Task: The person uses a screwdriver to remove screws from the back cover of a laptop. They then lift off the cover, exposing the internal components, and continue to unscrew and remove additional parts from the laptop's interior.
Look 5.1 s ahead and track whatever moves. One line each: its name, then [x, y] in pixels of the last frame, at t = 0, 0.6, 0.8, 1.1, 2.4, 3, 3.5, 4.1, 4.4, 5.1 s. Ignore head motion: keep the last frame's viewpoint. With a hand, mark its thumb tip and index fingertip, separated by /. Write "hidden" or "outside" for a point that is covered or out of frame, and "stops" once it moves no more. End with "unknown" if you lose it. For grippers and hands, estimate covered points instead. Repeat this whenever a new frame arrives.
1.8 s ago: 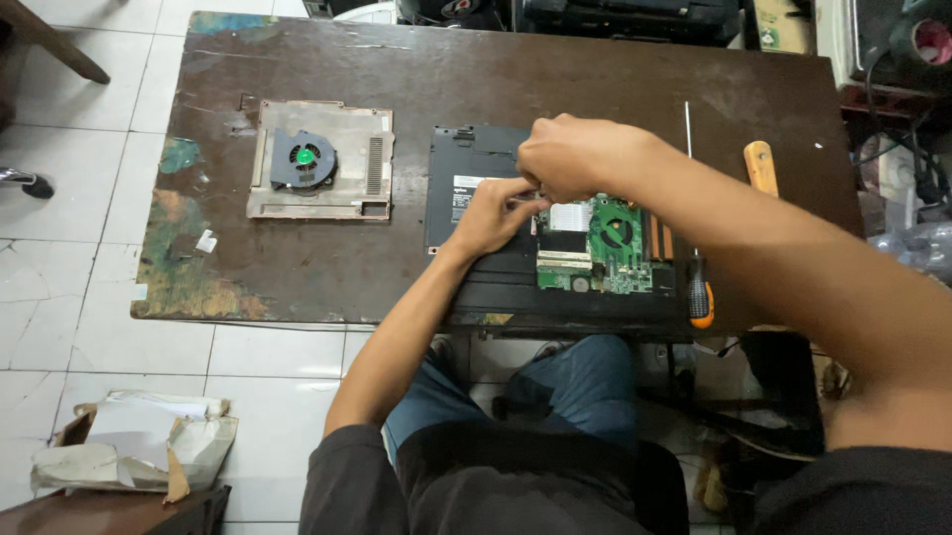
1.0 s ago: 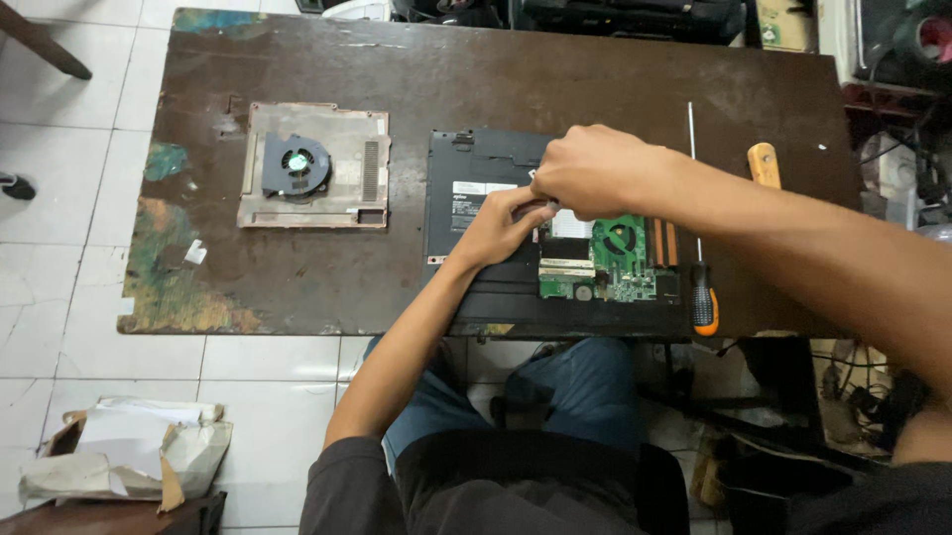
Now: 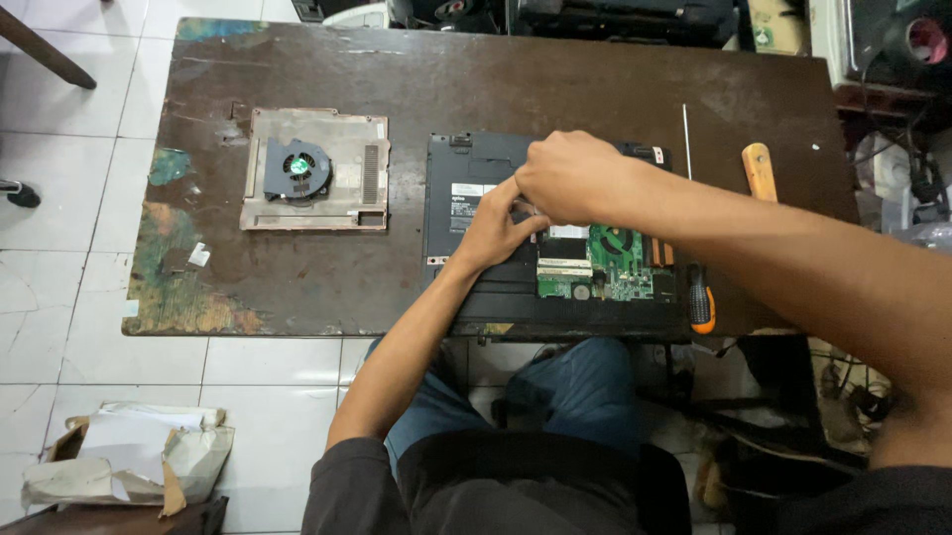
left hand: [555, 217]/[542, 196] [549, 210]/[552, 213] [551, 213]/[548, 205] [556, 216]/[546, 200] [550, 210]/[557, 206] [555, 207]/[550, 207] [546, 196]/[556, 199] [551, 208]/[547, 204] [543, 197]/[545, 206] [547, 209]/[552, 203]
right hand: [540, 199]/[552, 194] [559, 205]/[548, 200] [551, 203]/[545, 184] [545, 201]/[553, 193] [558, 201]/[570, 190] [546, 215]/[546, 177] [561, 199]/[556, 186] [548, 197]/[547, 183] [559, 203]/[542, 194] [556, 214]/[516, 187]

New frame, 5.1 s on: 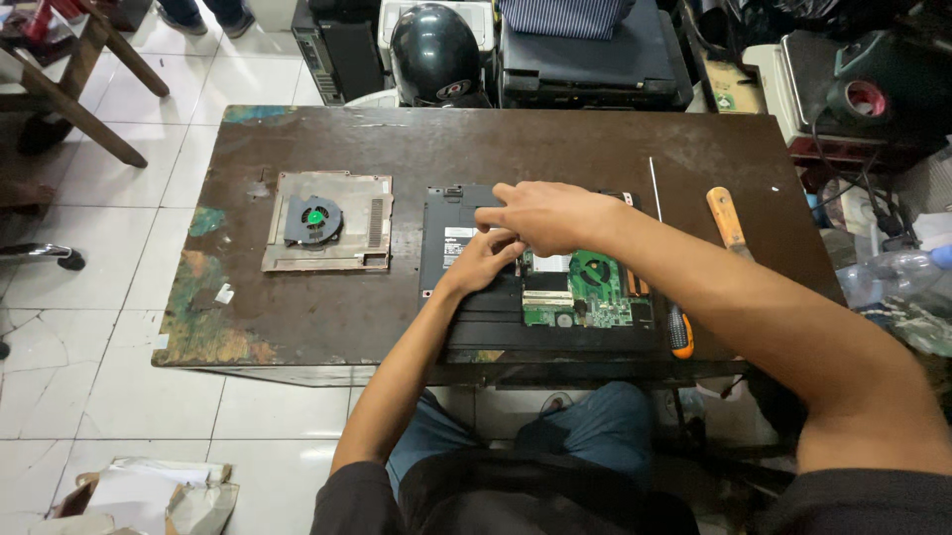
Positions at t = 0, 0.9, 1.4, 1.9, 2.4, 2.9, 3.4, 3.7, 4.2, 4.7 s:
long screwdriver with orange and black handle: [675, 312] [675, 312] [675, 312] [675, 312] [675, 312] [675, 312] [667, 294] [721, 240] [678, 207] [580, 134]
small tape-wrapped screwdriver: hidden [523, 229] [525, 233] [527, 231] [685, 202] [707, 253] [695, 269] stops
left hand: [526, 247]/[531, 243] [526, 244]/[532, 240] [523, 238]/[532, 235] [525, 240]/[531, 232] [505, 232]/[518, 215] [482, 274]/[495, 263] [483, 280]/[497, 267] [482, 278]/[497, 265] [521, 256]/[536, 256] [500, 230]/[511, 209]
right hand: [527, 246]/[492, 225] [512, 223]/[498, 197] [518, 223]/[493, 192] [524, 227]/[506, 202] [708, 213]/[715, 206] [685, 286]/[692, 280] [684, 316]/[661, 313] [703, 270]/[712, 246] [694, 196]/[708, 190] [556, 144]/[563, 147]

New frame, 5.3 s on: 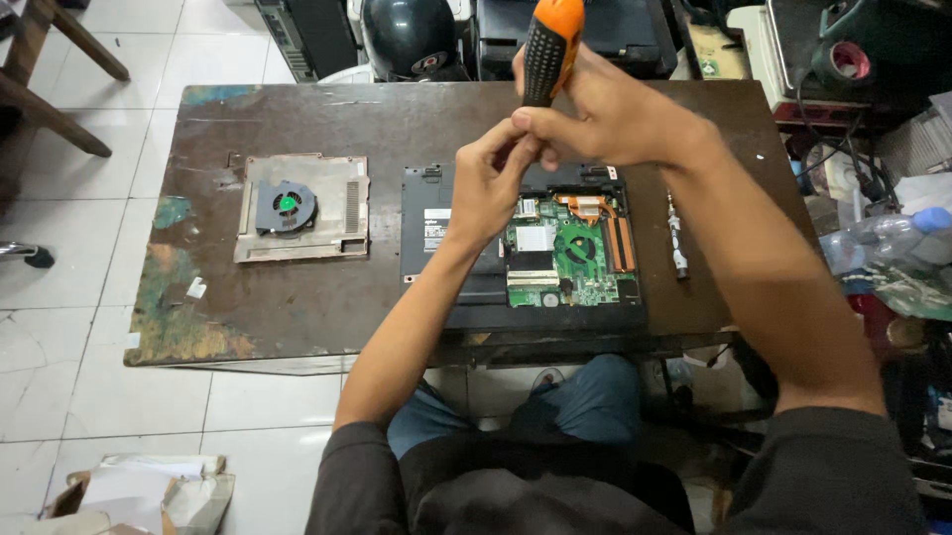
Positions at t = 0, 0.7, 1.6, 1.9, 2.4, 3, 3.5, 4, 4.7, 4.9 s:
long screwdriver with orange and black handle: [535, 104] [515, 119] [544, 105] [548, 99] [537, 102] [533, 105] [543, 105] [546, 96] [528, 97] [537, 98]
left hand: [536, 133]/[549, 140] [508, 89]/[533, 71] [528, 104]/[544, 75] [536, 109]/[539, 87] [515, 83]/[548, 61] [522, 78]/[543, 68] [554, 85]/[530, 72] [554, 88]/[547, 46] [553, 91]/[544, 60] [554, 92]/[542, 77]
right hand: [518, 117]/[525, 102] [499, 88]/[498, 10] [528, 73]/outside [493, 63]/outside [528, 69]/outside [529, 38]/outside [526, 34]/outside [518, 25]/outside [557, 14]/outside [510, 25]/outside

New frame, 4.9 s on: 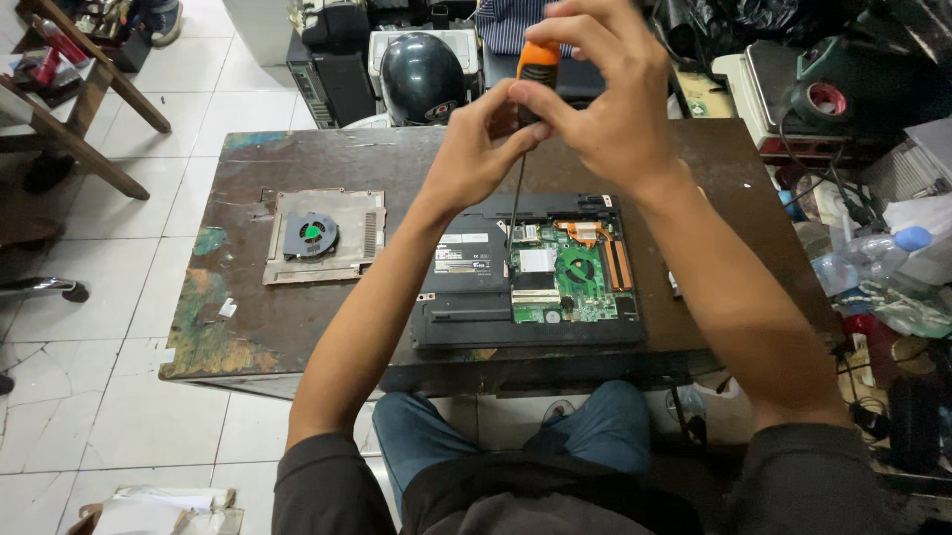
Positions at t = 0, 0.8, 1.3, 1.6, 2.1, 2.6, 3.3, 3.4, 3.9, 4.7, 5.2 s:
long screwdriver with orange and black handle: [528, 126] [525, 128] [544, 130] [545, 141] [554, 128] [555, 127] [550, 131] [552, 130] [548, 130] [530, 128] [528, 127]
left hand: [548, 128]/[538, 116] [549, 128]/[520, 134] [571, 139]/[557, 119] [555, 147]/[536, 133] [557, 139]/[553, 85] [556, 139]/[551, 79] [552, 140]/[548, 80] [554, 141]/[550, 81] [560, 144]/[547, 82] [558, 134]/[553, 112] [557, 133]/[555, 109]
right hand: [509, 76]/[530, 39] [503, 98]/[560, 32] [528, 83]/[582, 34] [511, 115]/[556, 42] [544, 93]/[580, 30] [545, 92]/[569, 44] [545, 96]/[567, 41] [548, 96]/[567, 43] [551, 100]/[557, 45] [552, 107]/[551, 23] [517, 105]/[579, 49]

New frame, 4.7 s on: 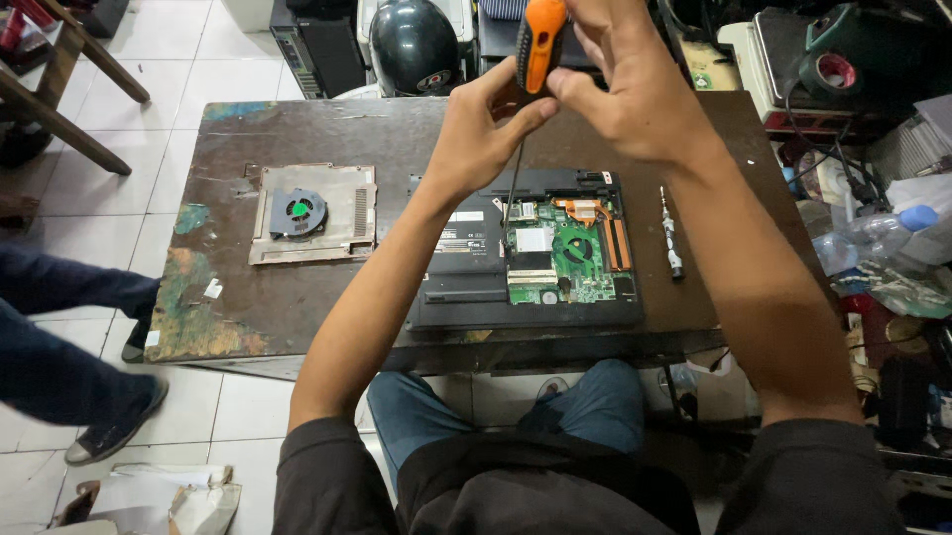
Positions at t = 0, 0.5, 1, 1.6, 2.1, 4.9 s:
right hand: [553, 73]/outside [514, 71]/[584, 7] [558, 84]/[565, 4] [541, 63]/[555, 17] [538, 62]/[564, 21] unknown

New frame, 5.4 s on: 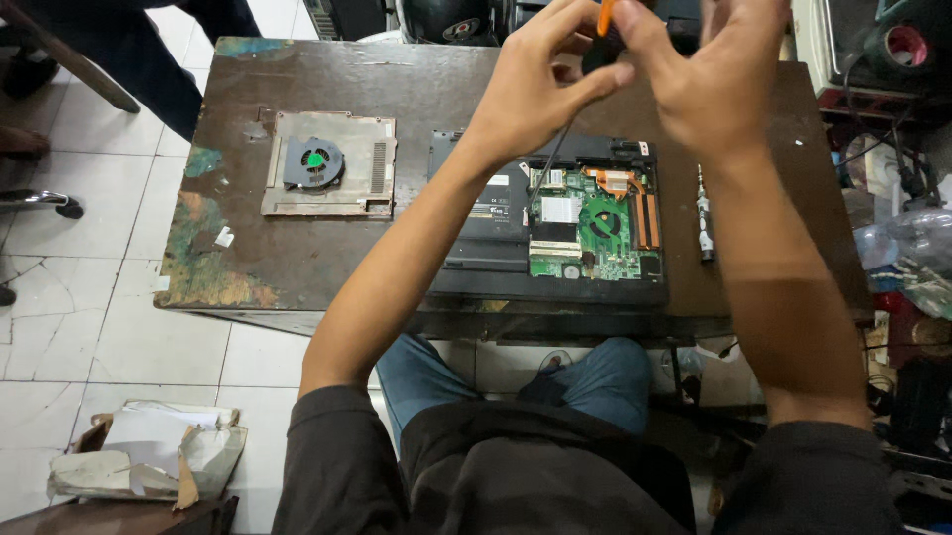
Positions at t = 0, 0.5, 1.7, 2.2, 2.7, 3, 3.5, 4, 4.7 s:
long screwdriver with orange and black handle: [598, 56] [604, 50] [669, 46] [758, 185] [693, 242] [685, 236] [677, 237] stops
small black laptop drive cover: [485, 266] [485, 266] [485, 266] [485, 266] [485, 266] [485, 266] [485, 266] [459, 284] [568, 261]
left hand: [632, 72]/[614, 44] [626, 61]/[617, 42] [597, 102]/[603, 62] [475, 285]/[461, 241] [456, 300]/[425, 251] [454, 302]/[421, 252] [450, 305]/[424, 256] [450, 304]/[424, 258] [453, 314]/[451, 290]

